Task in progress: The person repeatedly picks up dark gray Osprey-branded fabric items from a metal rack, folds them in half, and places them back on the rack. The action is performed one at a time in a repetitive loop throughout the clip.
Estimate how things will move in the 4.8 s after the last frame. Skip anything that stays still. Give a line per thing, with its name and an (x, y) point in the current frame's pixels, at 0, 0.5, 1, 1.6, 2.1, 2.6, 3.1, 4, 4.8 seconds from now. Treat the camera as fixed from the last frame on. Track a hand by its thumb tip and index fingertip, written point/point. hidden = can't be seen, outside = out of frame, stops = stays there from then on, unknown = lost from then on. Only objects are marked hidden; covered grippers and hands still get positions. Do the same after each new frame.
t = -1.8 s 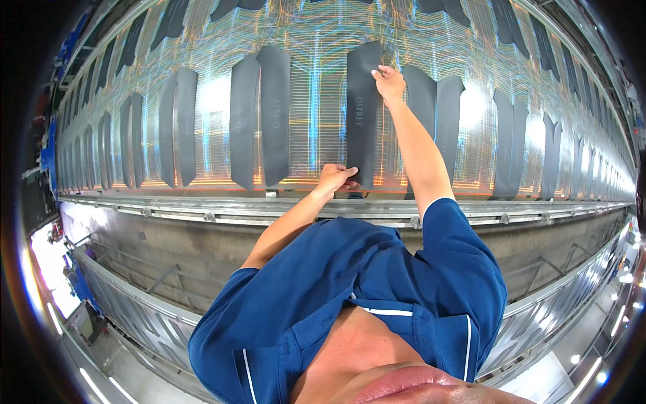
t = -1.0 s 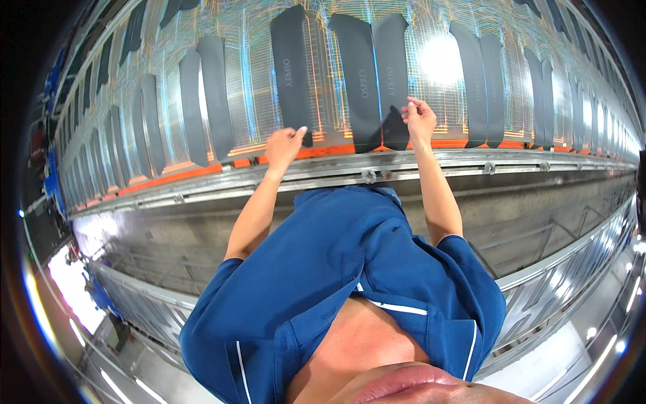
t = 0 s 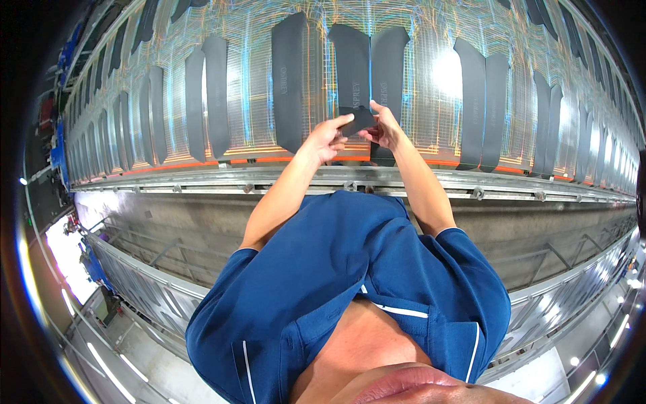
dark gray Osprey fabric panel: (352, 81) (351, 71) (354, 61) (332, 70) (334, 73) (334, 78) stops
dark gray Osprey fabric panel: (388, 85) (388, 85) (388, 85) (388, 85) (388, 85) (388, 85) (389, 94) (396, 72) (396, 57)
left hand: (351, 114)/(344, 124) (341, 72)/(336, 81) (326, 61)/(331, 77) (328, 128)/(327, 129) (333, 135)/(332, 137) (329, 142)/(320, 151) (375, 139)/(367, 149) (383, 107)/(378, 116) (396, 46)/(397, 61)
right hand: (372, 101)/(361, 120) (371, 55)/(359, 71) (353, 5)/(352, 12) (340, 46)/(345, 42) (363, 49)/(366, 44) (427, 131)/(425, 128) (417, 145)/(413, 146) (392, 97)/(391, 104) (400, 11)/(399, 14)

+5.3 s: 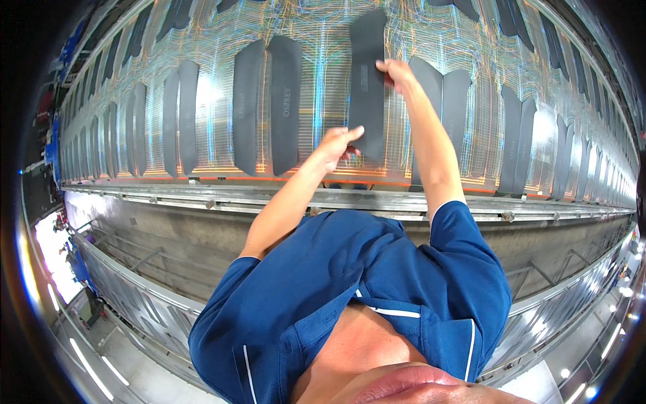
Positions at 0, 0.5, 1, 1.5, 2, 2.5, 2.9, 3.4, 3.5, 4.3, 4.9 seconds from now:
dark gray Osprey fabric panel: (367, 86) (365, 103) stops
dark gray Osprey fabric panel: (430, 99) (430, 99) (430, 99) (425, 127) (431, 116) (435, 98) (436, 104) (424, 93) (415, 97) (406, 105) (405, 101)
left hand: (363, 129)/(361, 138) (361, 158)/(356, 158) (360, 156)/(353, 171) (415, 168)/(408, 175) (433, 140)/(424, 146) (448, 97)/(444, 105) (460, 107)/(456, 114) (439, 132)/(435, 139) (422, 141)/(420, 143) (402, 158)/(396, 158) (405, 160)/(403, 169)
right hand: (375, 62)/(377, 65) (380, 87)/(384, 87) (442, 139)/(440, 136) (448, 162)/(444, 164) (439, 139)/(428, 156) (441, 89)/(435, 97) (430, 89)/(428, 93) (423, 49)/(421, 51) (415, 66)/(412, 66) (419, 75)/(425, 67) (469, 160)/(469, 156)

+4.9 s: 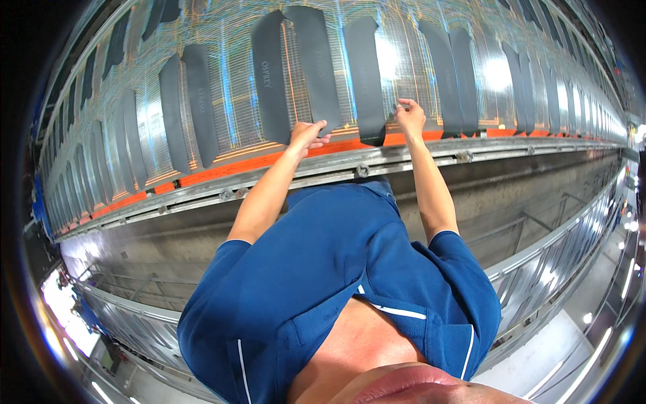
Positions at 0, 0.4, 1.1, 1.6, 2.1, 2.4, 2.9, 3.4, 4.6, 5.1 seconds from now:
dark gray Osprey fabric panel: (365, 79) (375, 79) (379, 72) (383, 46) (371, 44) (376, 9) (400, 48) (389, 63) (383, 59) (383, 59)
dark gray Osprey fabric panel: (442, 78) (442, 78) (442, 78) (442, 78) (442, 78) (442, 78) (442, 78) (442, 78) (438, 75) (445, 65)
left hand: (324, 121)/(325, 131) (355, 127)/(345, 125) (360, 112)/(358, 118) (367, 48)/(364, 55) (355, 52)/(355, 58) outside (399, 84)/(397, 87) (390, 112)/(382, 111) (439, 116)/(436, 125) (453, 84)/(449, 89)
right hand: (399, 106)/(400, 103) (384, 123)/(387, 131) (373, 107)/(379, 117) (376, 50)/(379, 63) (361, 59)/(361, 61) outside (395, 27)/(396, 32) (397, 58)/(400, 53) (454, 116)/(452, 121) (455, 88)/(452, 105)

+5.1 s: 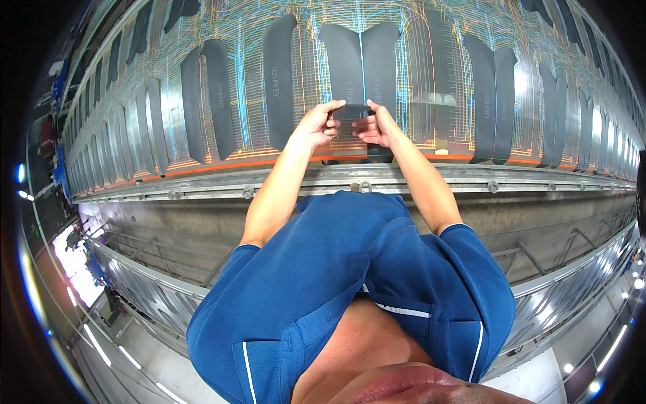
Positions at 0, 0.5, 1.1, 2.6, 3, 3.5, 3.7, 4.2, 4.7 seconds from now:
dark gray Osprey fabric panel: (345, 76) (333, 48) (329, 57) (323, 77) stops
dark gray Osprey fabric panel: (381, 81) (381, 81) (381, 81) (381, 81) (381, 91) (383, 84) (384, 82) (385, 74) (378, 58)
left hand: (342, 101)/(334, 109) (323, 45)/(323, 52) (305, 39)/(310, 49) (329, 140)/(315, 146) (363, 131)/(356, 144) (371, 126)/(366, 135) (376, 114)/(370, 121) (380, 97)/(379, 108) (367, 73)/(368, 79)
right hand: (367, 102)/(358, 123) (349, 39)/(350, 49) (346, 18)/(346, 20) (403, 140)/(407, 148) (386, 140)/(393, 146) (385, 123)/(391, 135) (384, 112)/(388, 118) (394, 85)/(397, 101) (383, 55)/(390, 59)

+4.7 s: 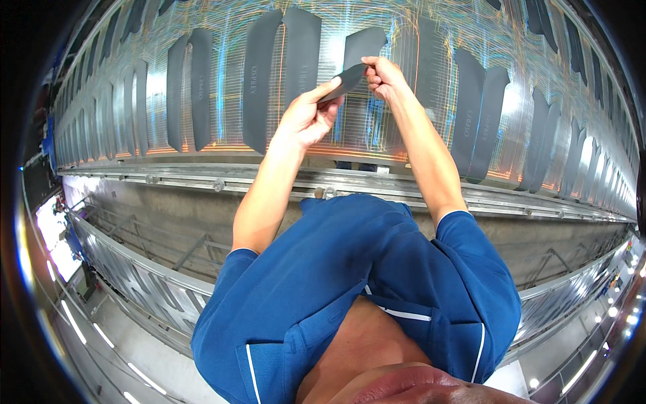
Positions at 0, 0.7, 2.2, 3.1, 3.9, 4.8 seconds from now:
dark gray Osprey fabric panel: (355, 67) (349, 46) (383, 90) stops
dark gray Osprey fabric panel: (466, 111) (466, 111) (466, 111) (466, 111) (467, 116) (484, 108)
left hand: (338, 84)/(338, 90) (329, 53)/(343, 60) (371, 142)/(368, 145) (420, 161)/(411, 161) (461, 155)/(455, 162) (492, 122)/(487, 128)
right hand: (365, 62)/(371, 68) (382, 0)/(384, 3) (434, 120)/(433, 115) (491, 151)/(487, 147) (470, 147)/(467, 159) (492, 110)/(488, 119)

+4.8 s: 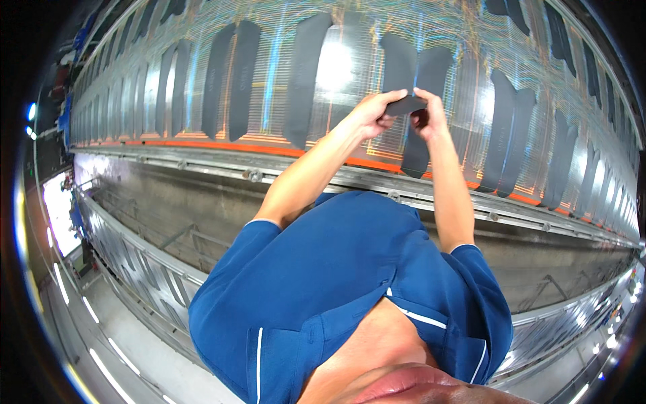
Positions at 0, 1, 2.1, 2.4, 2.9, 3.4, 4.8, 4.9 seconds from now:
dark gray Osprey fabric panel: (400, 83) (386, 43) (371, 91) stops
dark gray Osprey fabric panel: (422, 113) (422, 113) (422, 113) (422, 113) (427, 104) (431, 103) (457, 99) (453, 102)
left hand: (402, 93)/(398, 101) (386, 38)/(390, 52) (355, 144)/(348, 154) (385, 142)/(379, 140) (394, 137)/(381, 150) (418, 139)/(413, 144) (449, 137)/(449, 138) (445, 144)/(445, 143)
right hand: (416, 87)/(413, 97) outside/(407, 5) (419, 113)/(417, 111) (439, 152)/(438, 153) (417, 141)/(421, 146) (424, 131)/(423, 142) (461, 74)/(460, 76) (458, 83)/(459, 83)

